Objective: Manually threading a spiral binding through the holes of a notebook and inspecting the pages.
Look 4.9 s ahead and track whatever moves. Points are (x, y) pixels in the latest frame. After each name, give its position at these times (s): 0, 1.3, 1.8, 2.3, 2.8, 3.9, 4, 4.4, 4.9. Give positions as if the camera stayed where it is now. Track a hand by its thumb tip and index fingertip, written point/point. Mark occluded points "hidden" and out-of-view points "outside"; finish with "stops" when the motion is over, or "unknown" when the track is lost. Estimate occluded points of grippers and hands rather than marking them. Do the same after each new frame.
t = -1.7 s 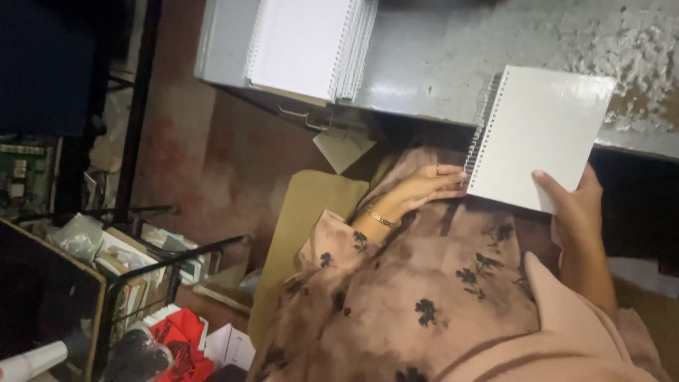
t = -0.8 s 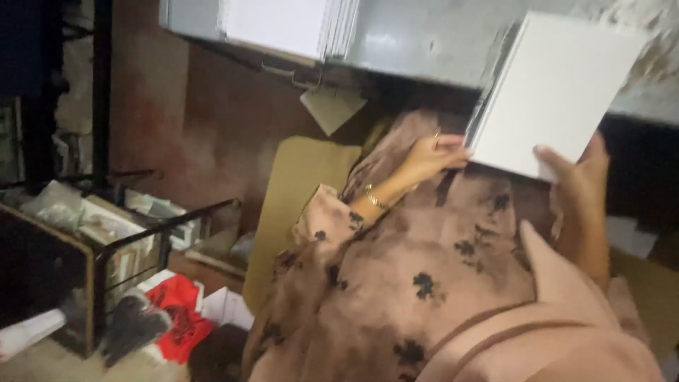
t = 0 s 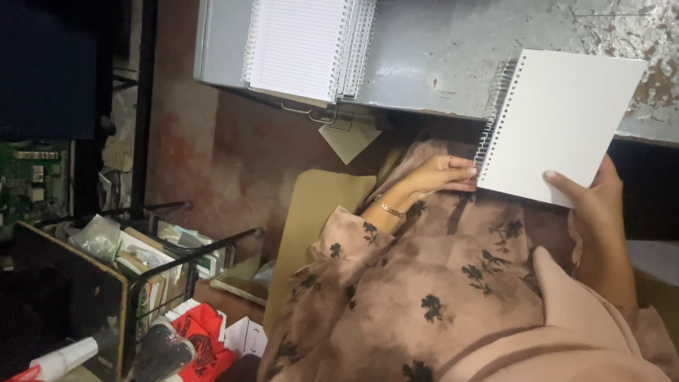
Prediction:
white spiral notebook: (558, 127) (561, 135) (563, 141) (562, 144) (561, 147) (562, 152) (562, 153) stops
left hand: (473, 175)/(479, 168) (486, 161)/(493, 158) (493, 153)/(493, 150) (490, 161)/(490, 152) (491, 161)/(492, 156) (494, 156)/(496, 147) (493, 155)/(497, 146) (496, 145)/(497, 140) (498, 152)/(499, 143)
right hand: (548, 175)/(575, 147) (556, 181)/(580, 154) (557, 187)/(582, 159) (557, 189)/(580, 163) (556, 191)/(580, 163) (570, 182)/(587, 165) (569, 181)/(585, 165) (572, 182)/(587, 165) (575, 187)/(590, 169)

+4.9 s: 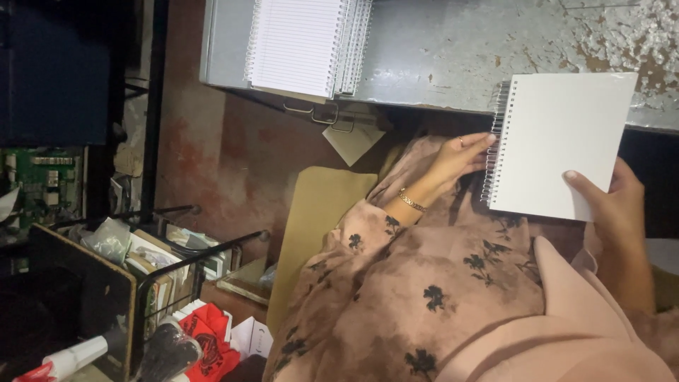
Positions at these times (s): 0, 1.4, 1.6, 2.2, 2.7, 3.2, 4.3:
white spiral notebook: (558, 146) (554, 147) (556, 150) (552, 153) (550, 158) (552, 157) (547, 168)
right hand: (569, 176)/(584, 158) (565, 177)/(582, 156) (570, 176)/(581, 162) (563, 179)/(582, 154) (564, 177)/(580, 161) (563, 177)/(580, 161) (562, 179)/(568, 164)

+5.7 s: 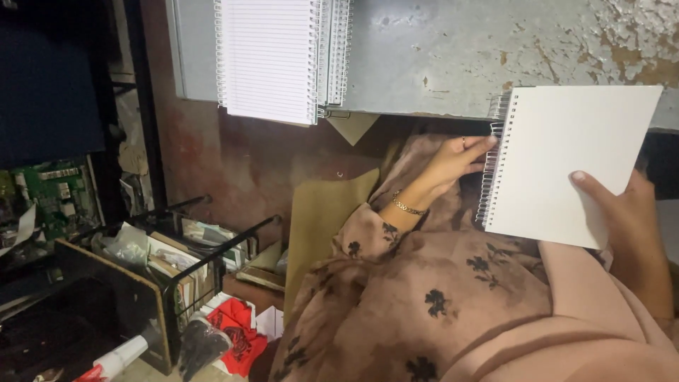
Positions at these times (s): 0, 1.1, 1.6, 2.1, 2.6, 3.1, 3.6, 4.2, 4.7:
white spiral notebook: (567, 166) (559, 183) (560, 188) (558, 192) (556, 189) (555, 192) (554, 190) (559, 196) (555, 197)
right hand: (577, 177)/(588, 160) (581, 188)/(601, 155) (585, 188)/(597, 161) (584, 190)/(596, 163) (580, 190)/(590, 166) (578, 190)/(589, 165) (577, 193)/(585, 169) (582, 198)/(598, 174) (579, 202)/(594, 178)

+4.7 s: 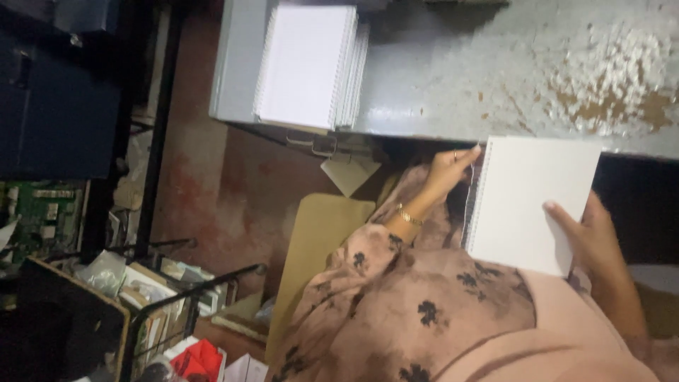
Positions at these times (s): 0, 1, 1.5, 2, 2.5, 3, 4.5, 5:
left hand: (480, 150)/(484, 155) (488, 138)/(485, 137) (481, 146)/(482, 143) (487, 152)/(485, 151) (484, 147)/(483, 148) (469, 146)/(472, 145) stops
right hand: (550, 205)/(559, 188) (560, 187)/(568, 172) (551, 178)/(547, 180) (548, 183)/(551, 217) (543, 180)/(557, 212) (534, 182)/(560, 155) (535, 186)/(554, 169) (532, 189)/(549, 173)

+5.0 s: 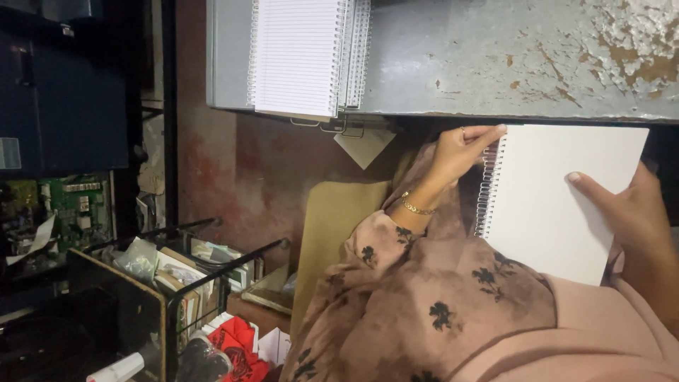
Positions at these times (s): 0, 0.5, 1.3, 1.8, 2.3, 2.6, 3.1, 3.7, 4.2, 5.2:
white spiral notebook: (560, 199) (558, 201) (564, 204) (562, 202) (576, 187) (570, 162) (576, 139) (565, 143) (557, 152) (537, 180)
left hand: (502, 131)/(499, 130) (500, 128)/(509, 136) (510, 144)/(509, 139) (520, 147)/(502, 134) (531, 145)/(513, 125) (513, 127)/(514, 122) (513, 148)/(503, 137) (502, 155)/(493, 133) (498, 154)/(498, 145) (485, 142)/(486, 139)
right hand: (574, 177)/(596, 155) (574, 178)/(594, 156) (583, 178)/(601, 156) (582, 177)/(603, 154) (602, 163)/(621, 141) (613, 154)/(614, 130) (592, 174)/(609, 140) (588, 173)/(595, 147) (584, 170)/(598, 146) (561, 184)/(574, 165)

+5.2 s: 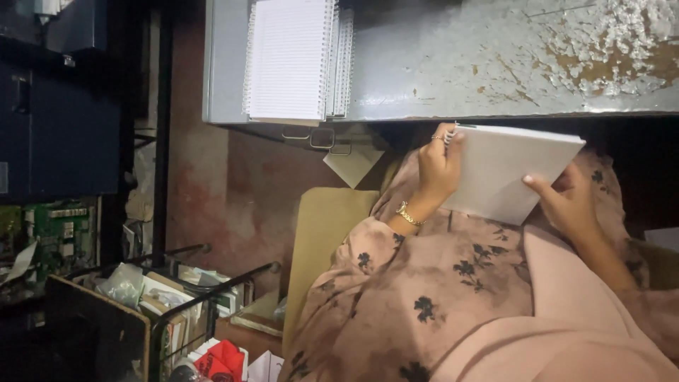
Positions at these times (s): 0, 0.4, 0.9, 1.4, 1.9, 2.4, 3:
white spiral notebook: (507, 172) (536, 168) (517, 116) (496, 126) (460, 117) (381, 171) (275, 54)
left hand: (457, 135)/(459, 135) (410, 119)/(471, 120) (463, 132)/(458, 121) (447, 151)/(439, 133) (394, 158)/(388, 140) (321, 140)/(333, 106) (251, 117)/(252, 117)
right hand: (529, 178)/(539, 160) (580, 205)/(544, 192) (567, 150)/(579, 130) (520, 170)/(522, 147) (558, 124)/(498, 124) (417, 154)/(398, 137) (299, 75)/(317, 61)

